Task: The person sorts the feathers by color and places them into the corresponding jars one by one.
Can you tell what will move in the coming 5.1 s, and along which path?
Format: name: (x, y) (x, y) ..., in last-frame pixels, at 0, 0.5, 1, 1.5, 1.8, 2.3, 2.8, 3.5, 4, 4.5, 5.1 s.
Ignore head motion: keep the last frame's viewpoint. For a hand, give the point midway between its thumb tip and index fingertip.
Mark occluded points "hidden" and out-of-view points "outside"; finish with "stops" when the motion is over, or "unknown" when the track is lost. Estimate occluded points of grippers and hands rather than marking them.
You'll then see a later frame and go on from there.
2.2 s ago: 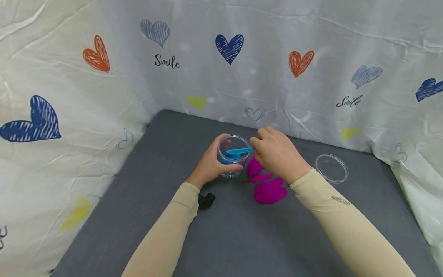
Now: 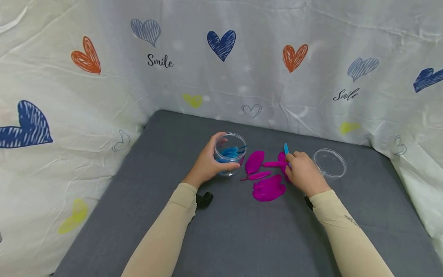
blue feather: (287, 151) (288, 155) (287, 155) (284, 155) (284, 155) (278, 153) (273, 154) (275, 151) (264, 135) (246, 142) (230, 148)
right hand: (274, 165) (280, 166) (278, 171) (277, 173) (276, 173) (278, 167) (278, 165) (275, 156) (269, 140) (249, 141) (231, 145)

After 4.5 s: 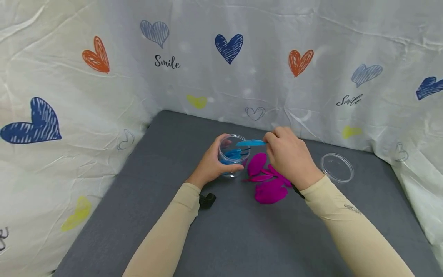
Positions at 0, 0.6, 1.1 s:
blue feather: (251, 144) (235, 150) (236, 154)
right hand: (254, 143) (235, 146) (237, 146)

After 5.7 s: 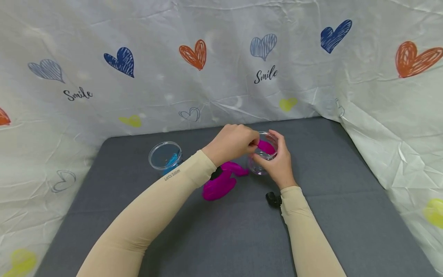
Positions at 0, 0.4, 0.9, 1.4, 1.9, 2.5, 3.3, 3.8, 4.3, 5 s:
magenta feather: (235, 168) (235, 168) (235, 168) (235, 168) (242, 169) (242, 170) (233, 148) (240, 140) (253, 137) (265, 140)
left hand: (237, 146) (240, 145) (240, 141) (224, 152) (232, 172) (235, 175) (230, 153) (237, 135) (253, 120) (256, 124)

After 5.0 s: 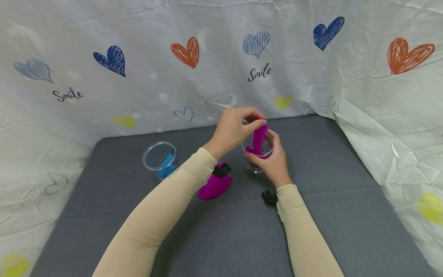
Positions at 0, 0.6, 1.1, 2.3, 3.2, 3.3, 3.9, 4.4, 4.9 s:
magenta feather: (260, 138) (259, 144) (259, 149) (262, 154) stops
magenta feather: (217, 166) (217, 166) (217, 166) (217, 166) (215, 166) (215, 166) (216, 166) (217, 163) (224, 150)
left hand: (250, 123) (250, 134) (250, 140) (198, 159) (187, 170) (187, 170) (188, 172) (191, 172) (197, 160)

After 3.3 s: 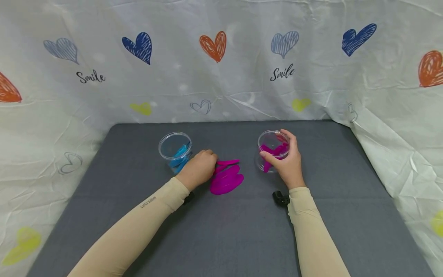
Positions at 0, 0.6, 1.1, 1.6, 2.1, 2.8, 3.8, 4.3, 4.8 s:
magenta feather: (228, 162) (229, 162) (231, 159) (240, 147) (258, 141) (269, 143) (274, 147) (275, 147) (271, 150)
left hand: (201, 163) (202, 165) (205, 166) (213, 155) (228, 146) (240, 141) (249, 142) (250, 143) (244, 139)

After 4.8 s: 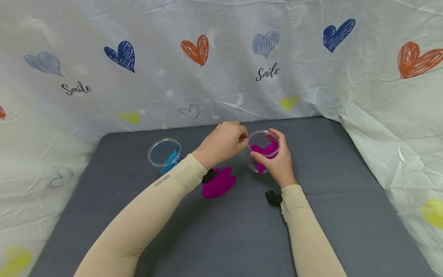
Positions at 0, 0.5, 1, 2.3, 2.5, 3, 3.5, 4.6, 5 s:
magenta feather: (216, 170) (216, 170) (216, 170) (208, 176) (207, 175) (208, 170) (226, 148) (257, 148) (261, 150)
left hand: (233, 141) (201, 158) (185, 178) (179, 183) (179, 184) (177, 179) (191, 156) (226, 145) (234, 147)

